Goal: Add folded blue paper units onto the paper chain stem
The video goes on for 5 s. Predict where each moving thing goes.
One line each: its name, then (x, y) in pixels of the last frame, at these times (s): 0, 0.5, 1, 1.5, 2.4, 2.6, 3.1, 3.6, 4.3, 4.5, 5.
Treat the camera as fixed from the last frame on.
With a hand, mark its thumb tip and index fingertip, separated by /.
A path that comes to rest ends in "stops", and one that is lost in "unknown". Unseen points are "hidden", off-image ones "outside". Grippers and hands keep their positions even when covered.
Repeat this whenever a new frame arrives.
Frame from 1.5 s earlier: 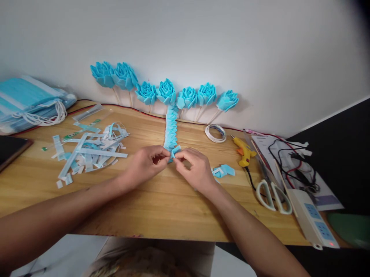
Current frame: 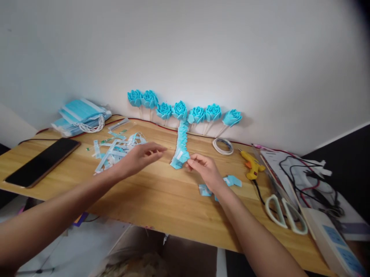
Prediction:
folded blue paper unit: (183, 156) (183, 160) (186, 159) (187, 165) (185, 159) (186, 160) (185, 160) (184, 162) stops
left hand: (162, 152)/(166, 150) (183, 155)/(180, 160) (187, 155)/(183, 162) (187, 161)/(181, 165) (181, 154)/(179, 157) (183, 159)/(182, 161) (182, 157)/(183, 157) (183, 159)/(183, 160) (181, 159)/(182, 162) stops

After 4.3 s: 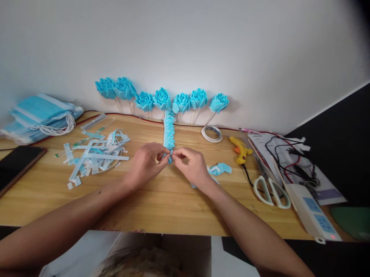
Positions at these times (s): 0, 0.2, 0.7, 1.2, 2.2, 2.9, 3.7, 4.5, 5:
left hand: (167, 155)/(168, 157) (166, 155)/(168, 157) (166, 155)/(168, 157) (167, 155)/(168, 157) (167, 155)/(168, 157) (163, 142)/(166, 145) (170, 154)/(169, 158) (169, 151)/(167, 155) (169, 155)/(169, 159)

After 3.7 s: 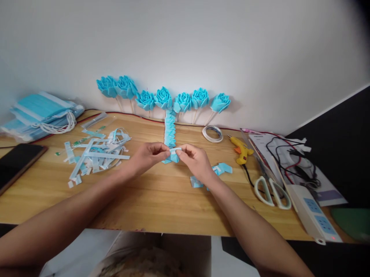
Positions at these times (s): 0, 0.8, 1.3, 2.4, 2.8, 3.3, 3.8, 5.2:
right hand: (177, 151)/(176, 156) (178, 151)/(176, 154) (175, 154)/(174, 157) (177, 154)/(174, 158) (179, 151)/(175, 153) (177, 153)/(174, 140) (179, 152)/(173, 141) (176, 154)/(174, 156)

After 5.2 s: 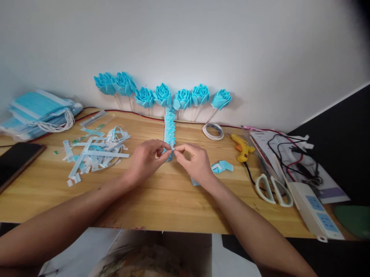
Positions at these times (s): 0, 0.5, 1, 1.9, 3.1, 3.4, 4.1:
folded blue paper unit: (172, 151) (172, 153) (171, 153) (171, 151) (170, 152) (169, 154) (162, 164)
left hand: (169, 151)/(170, 151) (168, 152)/(170, 155) (168, 151)/(169, 156) (104, 141)/(104, 151) (168, 153)/(167, 158) (166, 148)/(164, 153) (158, 159)/(155, 166)
right hand: (176, 152)/(173, 154) (175, 153)/(173, 155) (175, 153)/(173, 156) (176, 150)/(175, 151) (174, 155)/(171, 147) (175, 151)/(172, 155) (171, 165)/(170, 168)

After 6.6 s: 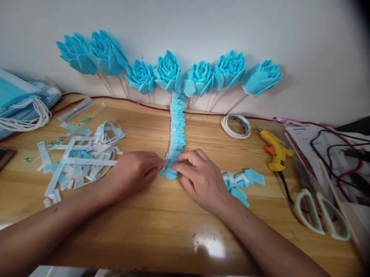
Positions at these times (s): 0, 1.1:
left hand: (156, 165)/(165, 168) (157, 159)/(155, 160)
right hand: (184, 170)/(172, 170) (228, 144)/(219, 136)

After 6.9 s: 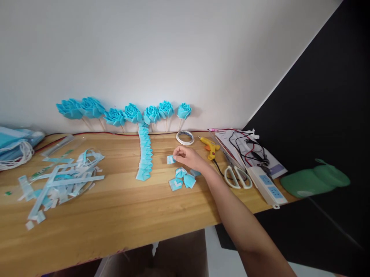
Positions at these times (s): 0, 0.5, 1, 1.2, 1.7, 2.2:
folded blue paper unit: (171, 159) (169, 157) (164, 159) (157, 163) (152, 160) (151, 162)
right hand: (174, 158)/(174, 158) (172, 153)/(168, 149) (168, 154)/(163, 148) (159, 158)/(155, 150) (162, 151)/(155, 155) (156, 162)/(158, 168)

